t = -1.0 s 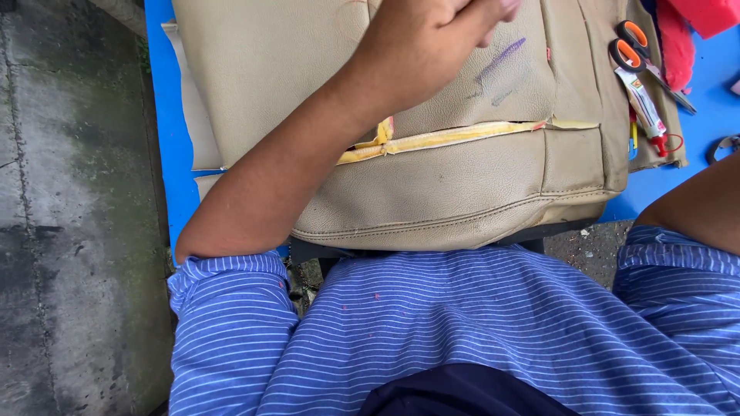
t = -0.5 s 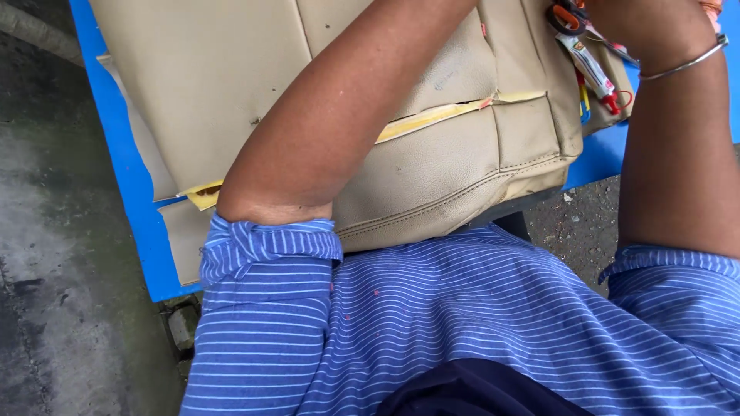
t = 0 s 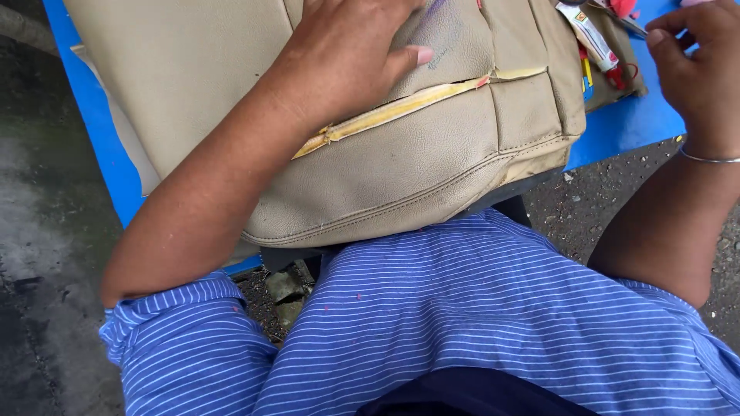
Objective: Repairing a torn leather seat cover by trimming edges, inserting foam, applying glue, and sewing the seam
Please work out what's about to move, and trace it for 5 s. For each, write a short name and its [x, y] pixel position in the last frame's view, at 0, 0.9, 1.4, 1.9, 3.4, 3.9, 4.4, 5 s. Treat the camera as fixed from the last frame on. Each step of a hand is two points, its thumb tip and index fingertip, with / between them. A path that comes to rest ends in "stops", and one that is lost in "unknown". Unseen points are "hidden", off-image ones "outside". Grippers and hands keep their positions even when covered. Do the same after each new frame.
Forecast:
Castol glue tube with red cap: [591, 38] [530, 64] [473, 150] [445, 126] outside [575, 12] [530, 59] [508, 82]
beige leather seat cover: [341, 98] [341, 98] [335, 109] [324, 112] [317, 99] stops
right hand: [656, 33]/[657, 27] [481, 84]/[505, 61] [468, 127]/[452, 112] [445, 116]/[426, 96] outside [569, 9]/outside [504, 69]/[520, 30] [514, 112]/[498, 40]

